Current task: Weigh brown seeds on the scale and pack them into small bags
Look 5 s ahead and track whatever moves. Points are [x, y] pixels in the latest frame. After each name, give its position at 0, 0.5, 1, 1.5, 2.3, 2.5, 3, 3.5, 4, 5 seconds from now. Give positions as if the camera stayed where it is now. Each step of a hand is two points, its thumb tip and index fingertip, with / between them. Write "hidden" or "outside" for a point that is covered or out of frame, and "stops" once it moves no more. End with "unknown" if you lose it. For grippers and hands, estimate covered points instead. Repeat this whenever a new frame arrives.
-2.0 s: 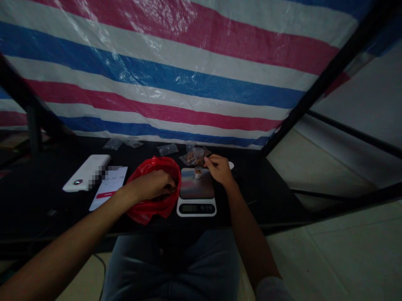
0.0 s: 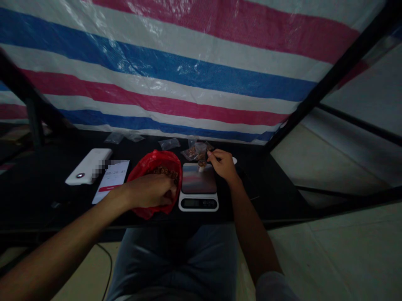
left hand: [167, 198]/[172, 204] [166, 203]/[168, 208] [170, 183]/[176, 180] [172, 184]/[177, 180] [181, 167]/[186, 170] unknown

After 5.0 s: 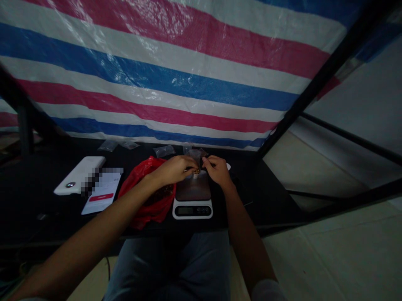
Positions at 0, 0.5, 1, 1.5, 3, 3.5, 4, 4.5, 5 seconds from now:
small clear zip bag: [195, 155] [195, 155] [195, 155] [195, 155] [195, 155] [195, 155] [195, 155] [197, 155] [181, 139]
left hand: [195, 170]/[200, 173] [167, 178]/[175, 182] [152, 189]/[160, 186] [158, 182]/[164, 185] [197, 167]/[203, 163] [200, 168]/[204, 161] [192, 153]/[195, 153] [197, 154]/[196, 154] [180, 130]/[177, 137]
right hand: [204, 159]/[203, 168] [203, 159]/[202, 169] [202, 160]/[202, 170] [202, 160]/[201, 170] [204, 169]/[201, 170] [202, 181]/[203, 182] [202, 167]/[201, 169] [205, 161]/[202, 164] [200, 177]/[196, 167]

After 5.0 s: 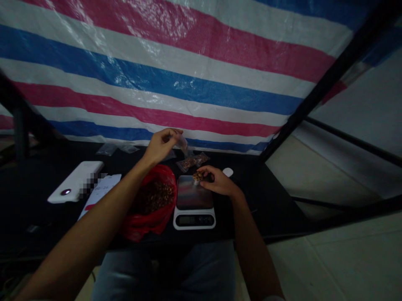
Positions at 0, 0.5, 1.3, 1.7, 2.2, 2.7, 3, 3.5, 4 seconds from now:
small clear plastic cup: [198, 179] [197, 177] [194, 176] [194, 178] [191, 171] [197, 164] [197, 179] [190, 185] [191, 185]
small clear zip bag: [182, 145] [171, 173] [179, 176] [179, 177] [180, 173] [179, 174] [177, 171] [181, 173] [187, 169]
portion of brown seeds: [199, 176] [197, 174] [188, 175] [185, 178] [180, 175] [178, 175] [177, 173] [180, 176] [186, 173]
left hand: [182, 135]/[179, 142] [181, 184]/[176, 176] [183, 188]/[186, 161] [185, 187]/[186, 162] [187, 183]/[186, 157] [189, 183]/[181, 155] [186, 179]/[180, 157] [187, 182]/[183, 156] [183, 169]/[186, 169]
right hand: [202, 183]/[197, 172] [197, 182]/[196, 174] [190, 181]/[186, 170] [190, 182]/[185, 171] [190, 175]/[188, 161] [197, 172]/[199, 158] [194, 185]/[190, 171] [191, 176]/[191, 177] [197, 167]/[196, 171]

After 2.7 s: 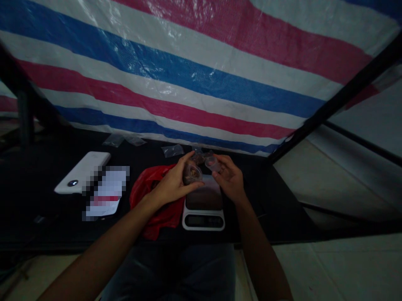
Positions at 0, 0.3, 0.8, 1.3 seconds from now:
small clear plastic cup: [213, 165] [209, 179] [204, 186] [205, 186]
small clear zip bag: [192, 173] [190, 170] [194, 172] [202, 169]
portion of brown seeds: [192, 175] [190, 172] [193, 175] [201, 173]
left hand: [201, 183]/[194, 152] [198, 178]/[192, 154] [199, 182]/[195, 154] [197, 168]/[199, 168]
right hand: [211, 173]/[213, 157] [205, 184]/[202, 170] [204, 176]/[204, 177] [210, 167]/[209, 171]

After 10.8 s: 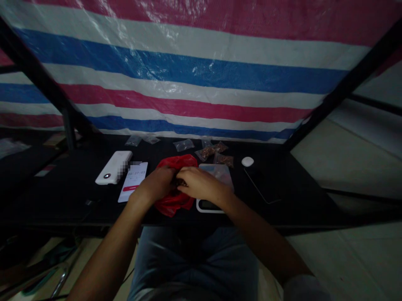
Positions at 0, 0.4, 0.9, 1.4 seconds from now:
right hand: [180, 186]/[177, 183] [180, 181]/[176, 179] [187, 171]/[181, 173] [217, 165]/[213, 162]

